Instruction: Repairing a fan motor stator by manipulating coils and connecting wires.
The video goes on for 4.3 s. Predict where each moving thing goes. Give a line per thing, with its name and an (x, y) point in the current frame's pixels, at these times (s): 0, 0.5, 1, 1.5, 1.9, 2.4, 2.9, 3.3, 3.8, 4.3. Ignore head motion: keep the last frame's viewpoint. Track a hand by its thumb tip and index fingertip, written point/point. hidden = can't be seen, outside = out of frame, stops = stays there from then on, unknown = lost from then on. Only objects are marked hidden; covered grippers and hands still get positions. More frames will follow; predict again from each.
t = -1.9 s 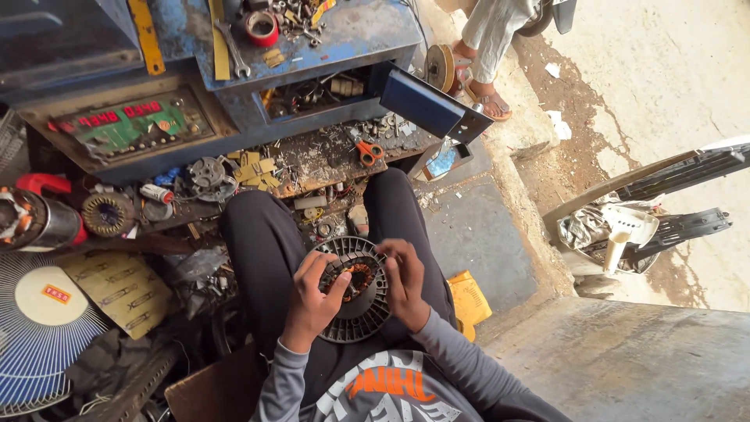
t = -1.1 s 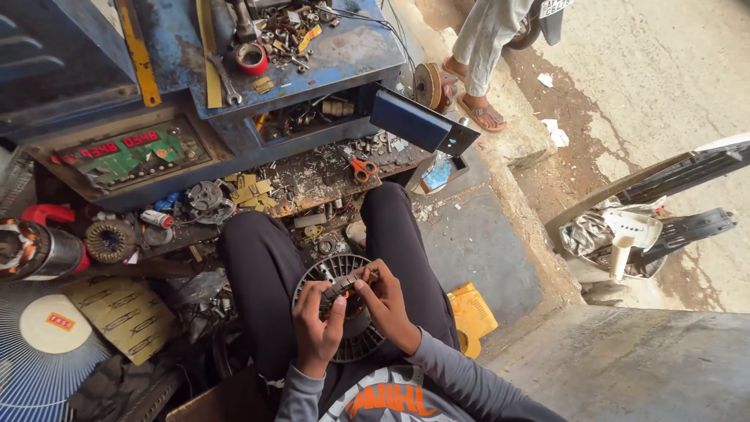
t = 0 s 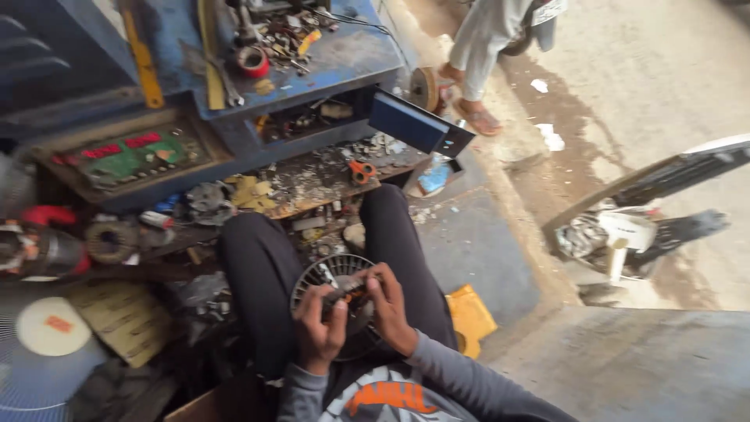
fan stator with copper coils and shaft: (348, 286) (354, 308) (354, 304) (349, 305) (347, 304) (345, 306) (352, 306) (347, 306) (348, 295) (332, 276)
small yellow-handled screwdriver: hidden hidden (408, 275) (387, 304) (370, 291) (359, 306) (379, 263) (386, 290) (368, 268) (362, 263)
left hand: (338, 300)/(332, 290) (351, 315)/(338, 306) (353, 316)/(341, 305) (358, 323)/(342, 307) (355, 322)/(341, 304) (354, 320)/(340, 306) (360, 325)/(345, 311) (353, 323)/(338, 309) (349, 310)/(336, 297) (321, 288)/(314, 281)
right hand: (369, 280)/(365, 283) (378, 294)/(384, 290) (414, 272)/(406, 269) (381, 311)/(391, 302) (365, 297)/(372, 288) (341, 312)/(349, 302) (375, 265)/(376, 263) (387, 289)/(393, 283) (368, 266)/(368, 265) (359, 260)/(364, 256)

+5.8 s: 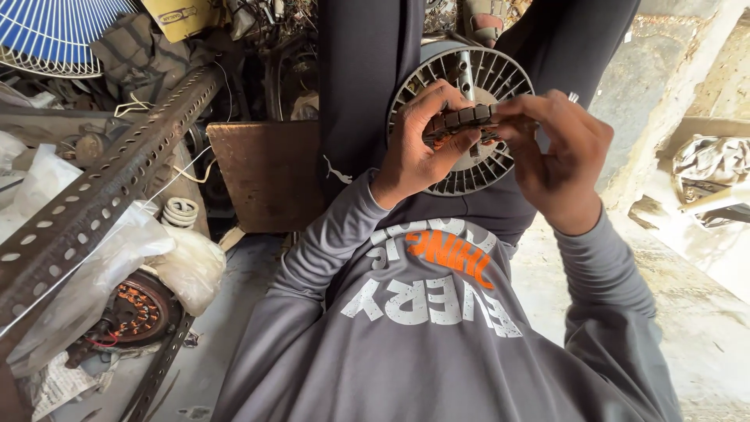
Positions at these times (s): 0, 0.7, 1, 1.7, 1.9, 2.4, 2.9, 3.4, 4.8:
fan stator with copper coils and shaft: (468, 123) (452, 121) (467, 120) (478, 144) (481, 142) (478, 153) stops
left hand: (481, 133)/(467, 115) (474, 127)/(460, 109) (472, 130)/(460, 112) (482, 148)/(469, 128) (484, 147)/(471, 122) (433, 112)/(430, 108) (421, 114)/(423, 106) stops
right hand: (504, 118)/(510, 109) (489, 119)/(475, 101) (496, 133)/(487, 130) outside outside outside outside outside outside

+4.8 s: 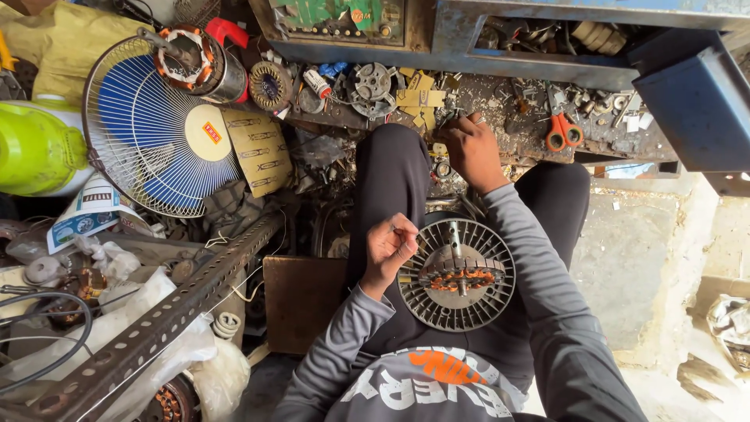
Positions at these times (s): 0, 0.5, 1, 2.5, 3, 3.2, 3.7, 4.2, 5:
orange-handled scissors: (560, 125) (560, 125) (560, 125) (534, 129) (542, 129) (543, 124) (508, 162) (472, 178) (479, 176)
left hand: (415, 242)/(414, 234) (416, 242)/(415, 235) (411, 223)/(411, 219) (462, 153)/(462, 157) (458, 154)/(457, 159) (459, 152)/(456, 158) (454, 144)/(457, 152) (461, 147)/(466, 148) (460, 145)/(465, 145)
right hand: (448, 139)/(436, 134) (443, 139)/(438, 133) (499, 112)/(500, 114) (539, 141)/(546, 135) (527, 138)/(557, 118) (528, 138)/(552, 121) (503, 171)/(510, 149) (469, 200)/(463, 171) (480, 190)/(475, 164)

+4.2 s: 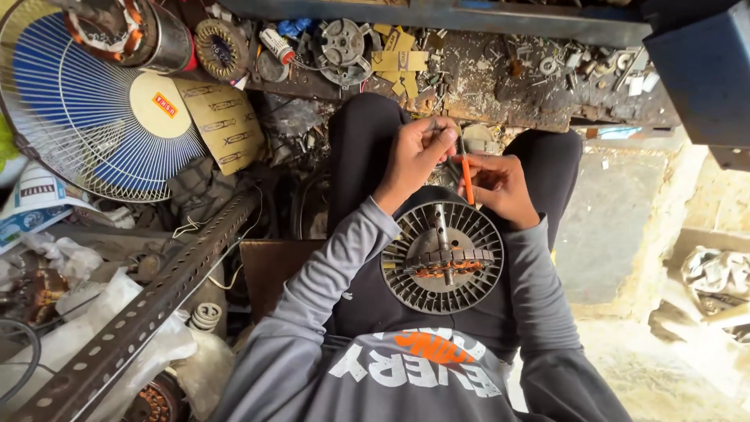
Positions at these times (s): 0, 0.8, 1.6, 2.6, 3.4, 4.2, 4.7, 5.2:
orange-handled scissors: (465, 170) (470, 166) (562, 141) (561, 149) stops
small yellow insulation paper strip: (448, 132) (452, 134) hidden (455, 377) (472, 401) (459, 384) (451, 370) (466, 373)
left hand: (453, 133)/(458, 134) (452, 131)/(457, 130) (445, 216)/(445, 217) (453, 400)/(445, 386) (469, 412)/(468, 401) (454, 408)/(452, 390) (451, 398)/(446, 385) (460, 399)/(458, 385)
right hand: (462, 190)/(456, 159) (473, 179)/(469, 151) (568, 171)/(568, 170) (471, 362)/(464, 352) (483, 392)/(476, 381) (467, 376)/(468, 375) (458, 367)/(457, 359) (473, 364)/(471, 355)

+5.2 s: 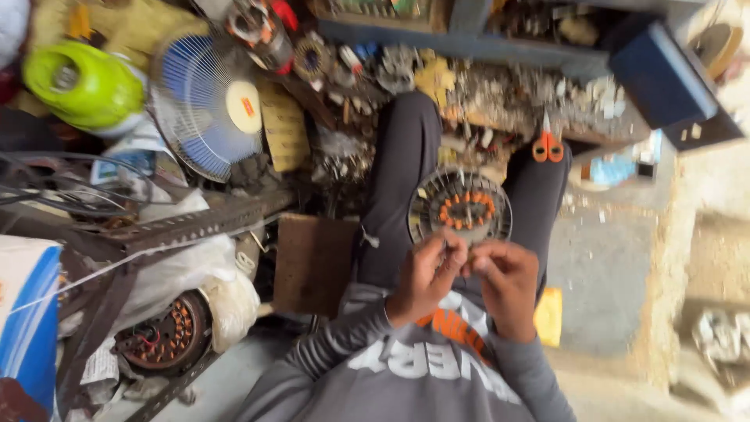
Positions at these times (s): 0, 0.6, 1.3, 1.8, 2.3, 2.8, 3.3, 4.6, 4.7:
small yellow insulation paper strip: (470, 251) (478, 258) (482, 260) (473, 243) (465, 226) (478, 214) (490, 203) (479, 200) (477, 199)
left hand: (465, 250)/(463, 251) (476, 253)/(473, 252) (480, 259)/(480, 257) (468, 238)/(467, 233) (464, 223)/(461, 218) (462, 219)/(459, 212) (464, 199)/(459, 182) (465, 198)/(471, 184) (465, 197)/(470, 183)
right hand: (476, 256)/(474, 250) (486, 263)/(484, 254) (487, 262)/(487, 258) (469, 249)/(479, 239) (467, 235)/(473, 226) (466, 229)/(472, 224) (494, 203)/(499, 196) (483, 199)/(484, 197) (480, 199)/(482, 195)

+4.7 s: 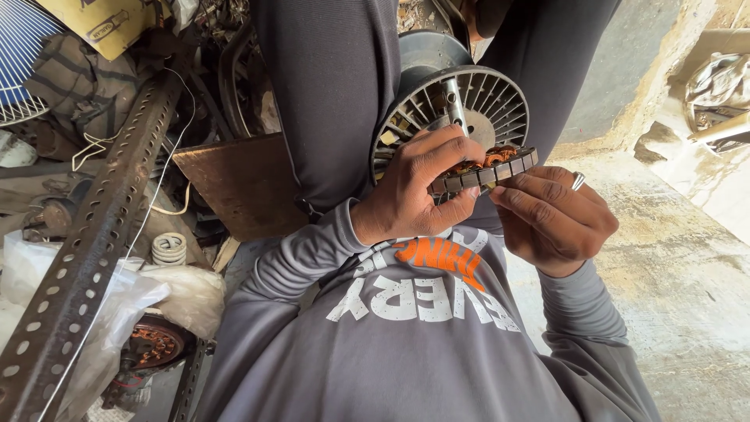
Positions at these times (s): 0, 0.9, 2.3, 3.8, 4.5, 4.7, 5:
fan stator with copper coils and shaft: (480, 171) (474, 168) (465, 167) (471, 173) stops
right hand: (495, 183)/(500, 185) (491, 181)/(487, 180) (483, 183)/(467, 184) (476, 183)/(498, 172) (494, 200)/(524, 205) stops

